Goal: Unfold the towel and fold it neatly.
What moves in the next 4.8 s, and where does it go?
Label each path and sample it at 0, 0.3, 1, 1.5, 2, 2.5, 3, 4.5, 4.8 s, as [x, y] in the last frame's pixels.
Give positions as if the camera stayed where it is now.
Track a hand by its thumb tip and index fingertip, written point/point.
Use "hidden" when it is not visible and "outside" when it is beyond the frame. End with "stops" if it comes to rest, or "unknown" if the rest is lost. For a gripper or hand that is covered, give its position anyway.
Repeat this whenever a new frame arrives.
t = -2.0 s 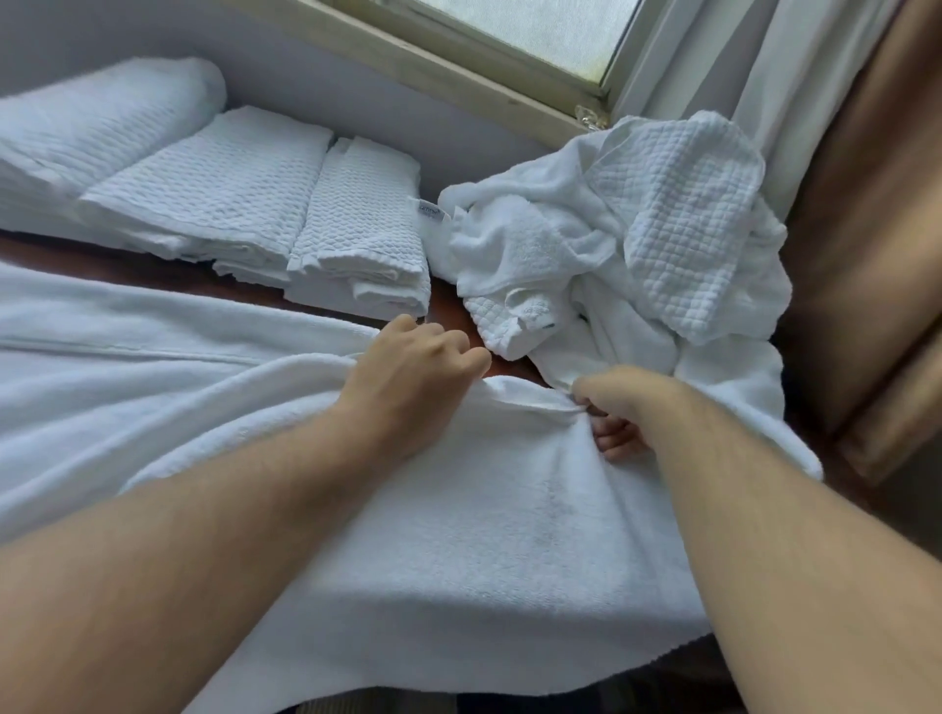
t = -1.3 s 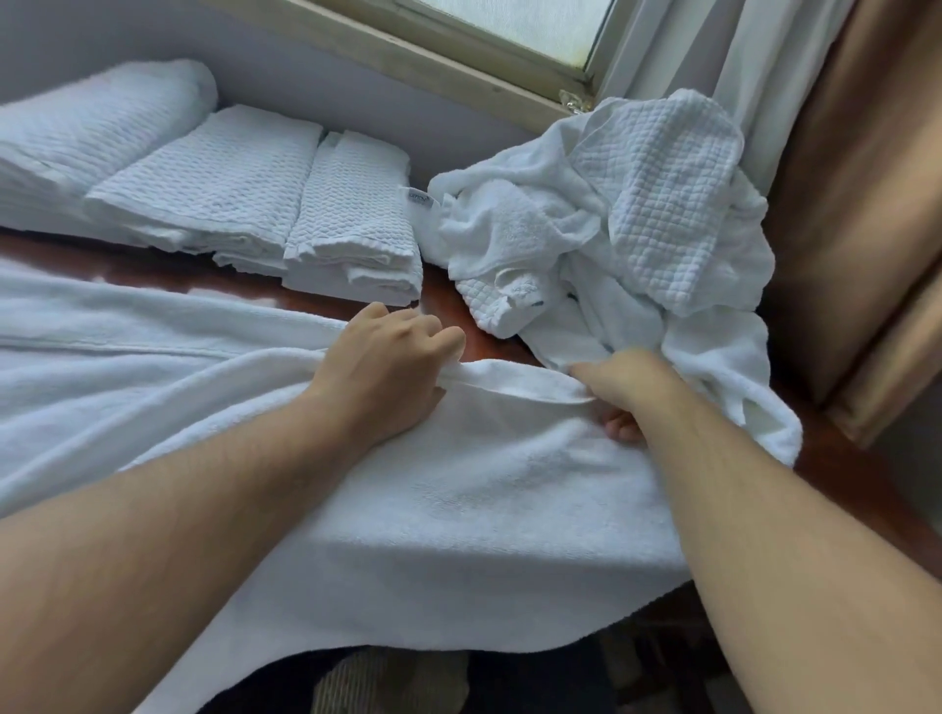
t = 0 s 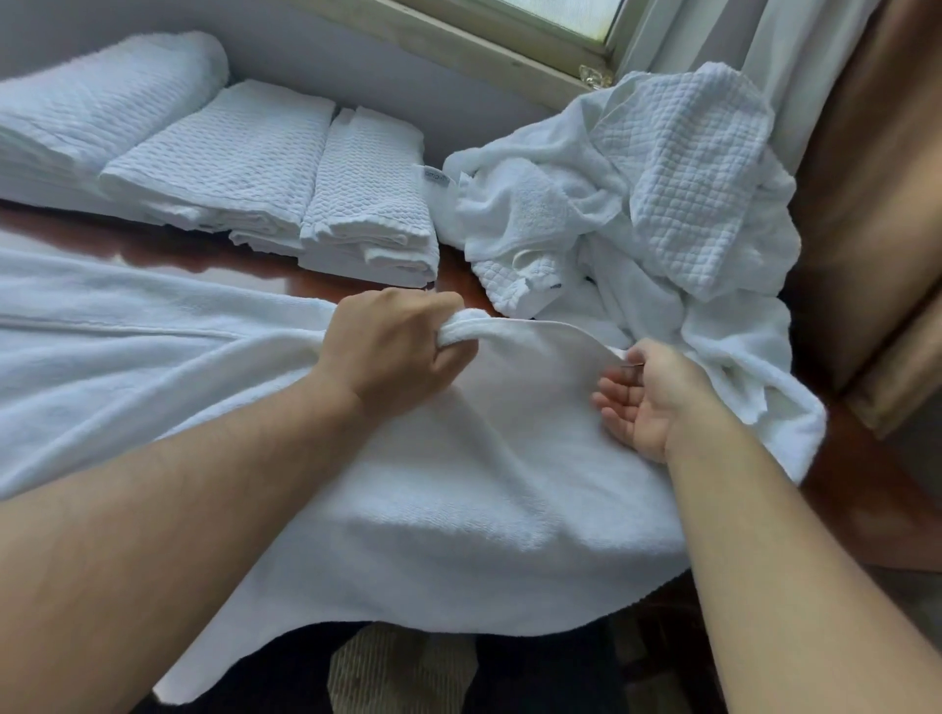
white terry towel with pink emblem: [346, 478] [349, 475] [352, 481] [357, 476] [356, 476] [354, 472] [353, 471] [380, 456] [388, 466]
left hand: [466, 328]/[431, 338] [473, 333]/[433, 347] [470, 334]/[432, 347] [466, 326]/[429, 330] [464, 335]/[432, 332] [463, 332]/[435, 330] [460, 326]/[432, 329] [472, 331]/[459, 317] [499, 336]/[480, 343]
right hand: [622, 362]/[600, 375] [609, 379]/[593, 350] [635, 348]/[623, 362] [679, 312]/[673, 326] [684, 311]/[667, 330] [641, 380]/[666, 340] [644, 373]/[638, 378] [675, 330]/[656, 326] [660, 330]/[643, 361]

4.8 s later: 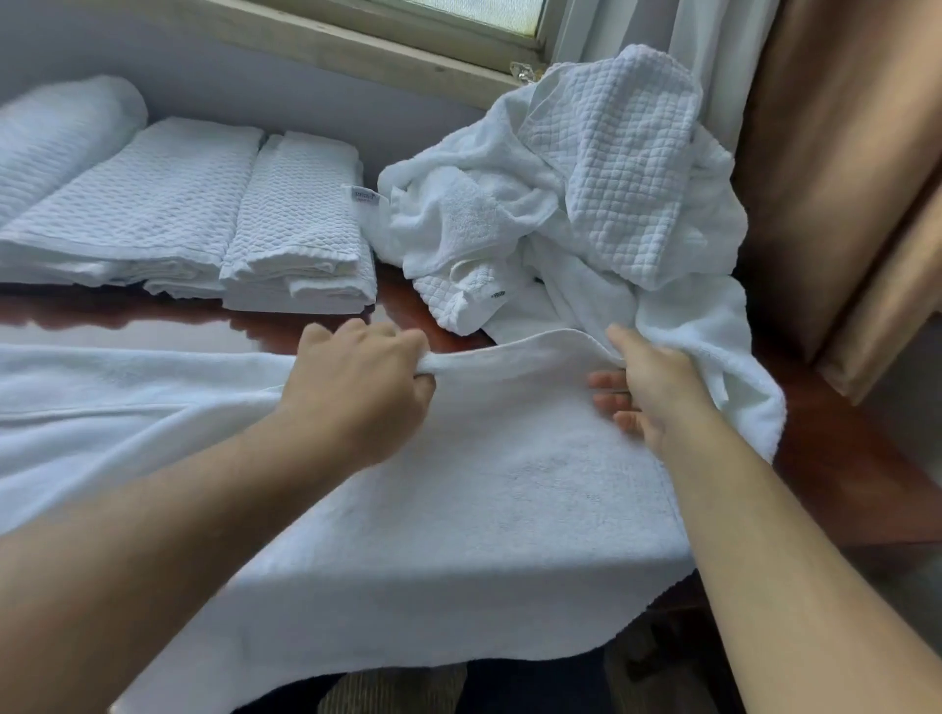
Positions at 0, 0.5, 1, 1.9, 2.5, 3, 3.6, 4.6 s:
white terry towel with pink emblem: [331, 508] [322, 557] [313, 559] [281, 502] [321, 491] [271, 474] [282, 477] [287, 476]
left hand: [428, 358]/[413, 367] [423, 465]/[410, 458] [414, 456]/[378, 458] [405, 437]/[390, 415] [59, 409]/[10, 368] [27, 328]/[53, 300] outside outside
right hand: [605, 327]/[595, 360] [668, 414]/[656, 434] [679, 474]/[659, 434] [501, 389]/[550, 355] [205, 410]/[270, 340] [280, 353]/[263, 321] [229, 344]/[234, 340] [156, 443]/[173, 448]

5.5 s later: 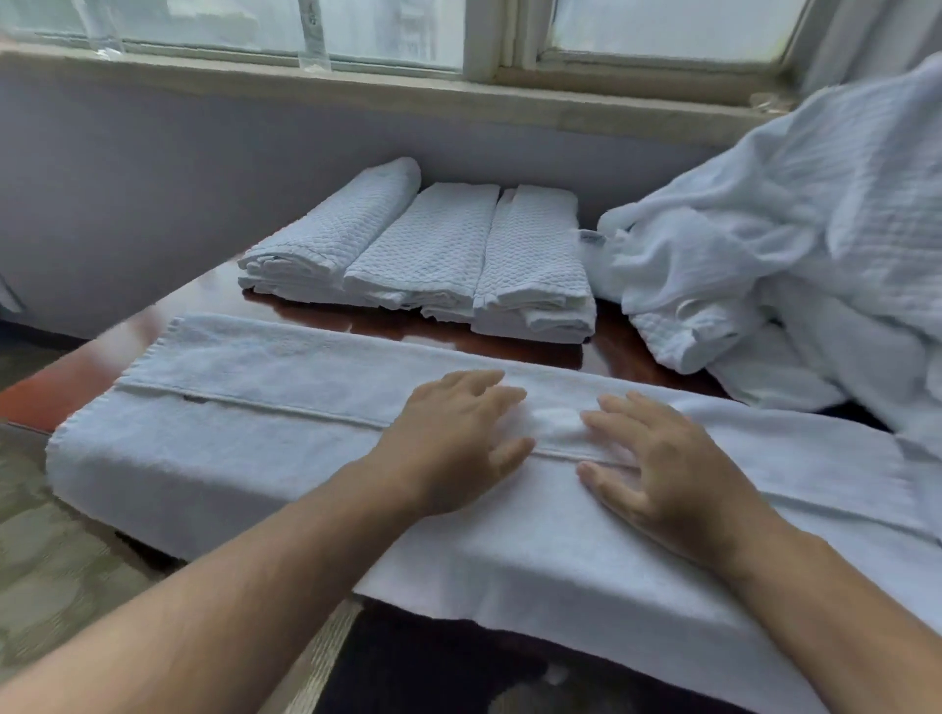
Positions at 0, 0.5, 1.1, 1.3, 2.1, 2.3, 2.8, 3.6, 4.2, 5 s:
white terry towel with pink emblem: [478, 486] [451, 449] [452, 453] [458, 455] [450, 459] [436, 470] [436, 470] [446, 480] [457, 448] [510, 421]
left hand: [533, 432]/[527, 383] [682, 461]/[663, 457] [702, 471]/[646, 470] [707, 464]/[650, 467] [726, 460]/[727, 448] [744, 578]/[719, 567] [582, 642]/[664, 603] [774, 620]/[720, 586] [699, 439]/[675, 473] [702, 413]/[677, 382]
right hand: [580, 469]/[582, 418] [862, 533]/[848, 497] [935, 536]/[916, 545] [941, 532]/[939, 559] [816, 458]/[806, 437] [843, 542]/[843, 538] [733, 689]/[779, 594] [832, 570]/[854, 626] [912, 565]/[863, 477] [874, 420]/[880, 411]

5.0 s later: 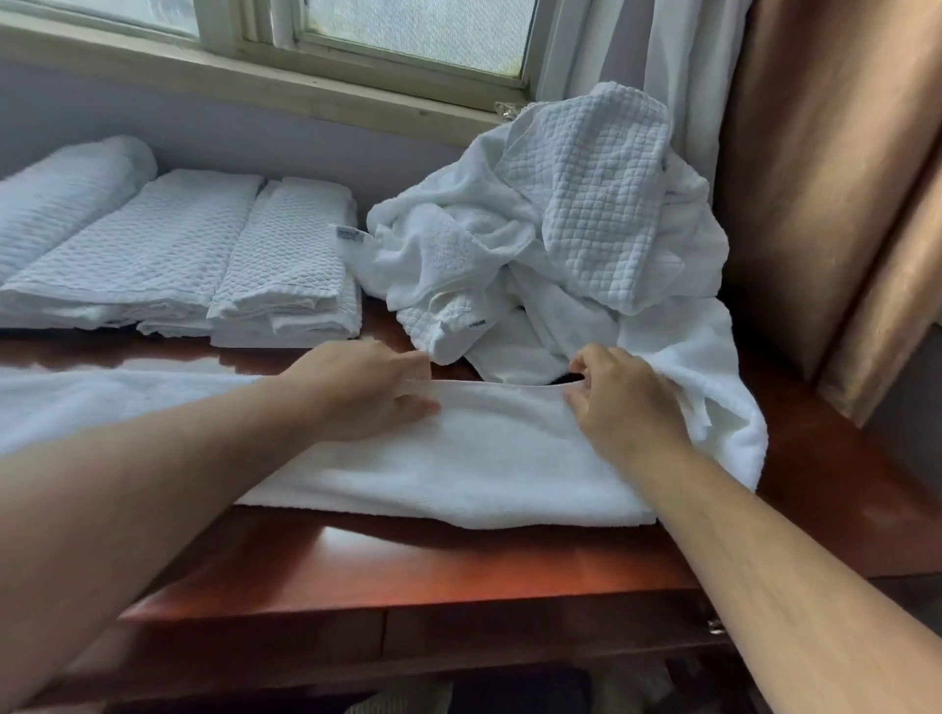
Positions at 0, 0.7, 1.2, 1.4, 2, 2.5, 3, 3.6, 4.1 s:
white terry towel with pink emblem: [258, 442] [216, 474] [230, 445] [220, 439] [237, 433] [223, 439] [225, 443] [252, 449] [253, 447]
left hand: [440, 401]/[425, 373] outside outside outside outside outside outside outside outside
right hand: [571, 384]/[575, 375] [55, 649]/[38, 564] outside/[44, 575] outside/[9, 488] outside outside outside outside outside

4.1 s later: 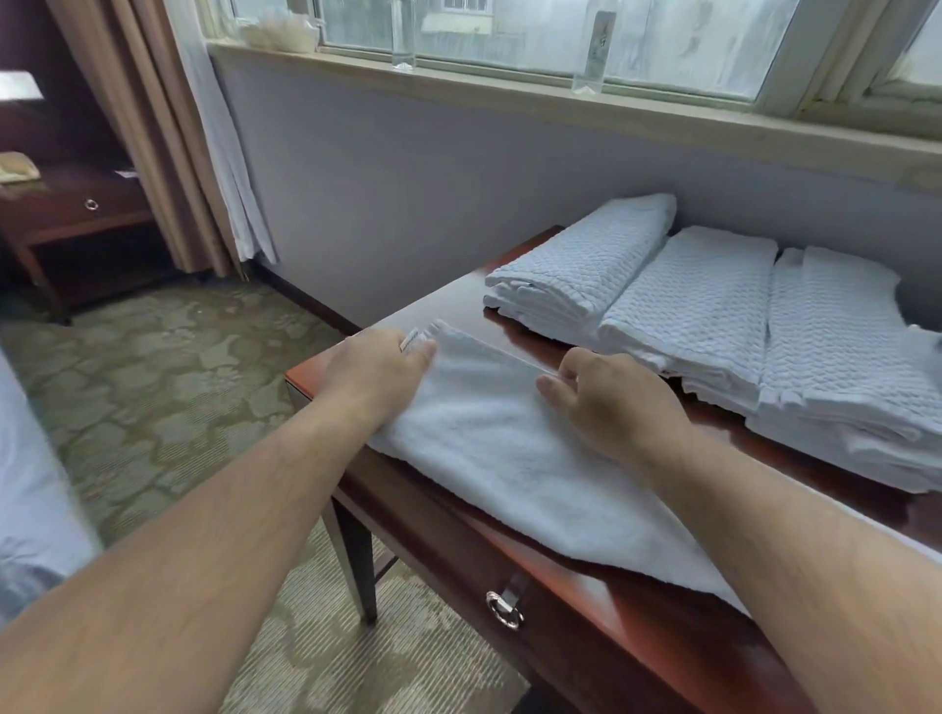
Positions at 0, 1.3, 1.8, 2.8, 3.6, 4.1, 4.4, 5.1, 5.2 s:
white terry towel with pink emblem: [706, 530] [731, 552] [745, 545] [856, 620] [851, 620] [849, 620] [840, 610] [826, 615] [825, 615]
left hand: [427, 331]/[402, 373] [723, 453]/[712, 452] [915, 600]/[909, 548] [890, 667]/[860, 647] [814, 633]/[845, 646] [816, 660]/[819, 669] [837, 662]/[840, 663] [844, 705]/[860, 629] [858, 642]/[863, 613]
right hand: [542, 369]/[565, 386] [910, 541]/[916, 567] outside outside outside/[931, 709] outside [934, 711]/[934, 710] outside/[935, 632] outside

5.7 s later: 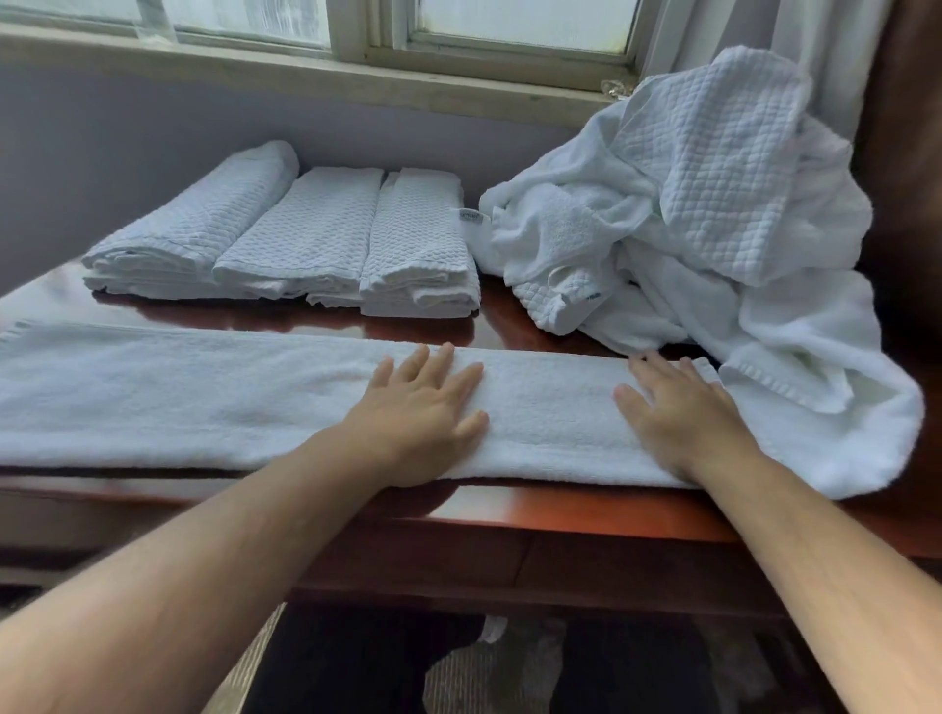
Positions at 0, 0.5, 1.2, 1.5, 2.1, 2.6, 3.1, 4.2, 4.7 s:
white terry towel with pink emblem: [339, 405] [314, 416] [331, 431] [333, 431] [222, 421] [100, 392] [152, 400] [224, 402] [250, 414]
left hand: [485, 410]/[481, 358] [602, 527]/[582, 407] [656, 531]/[631, 496] [671, 503]/[647, 488] [320, 270]/[365, 269] outside outside [1, 355]/outside outside
right hand: [627, 383]/[635, 361] [732, 440]/[722, 449] [769, 442]/[762, 424] [798, 436]/[775, 434] [502, 334]/[487, 338] [118, 394]/[129, 365] [174, 366]/[196, 330] [247, 320]/[284, 337] [304, 350]/[319, 347]

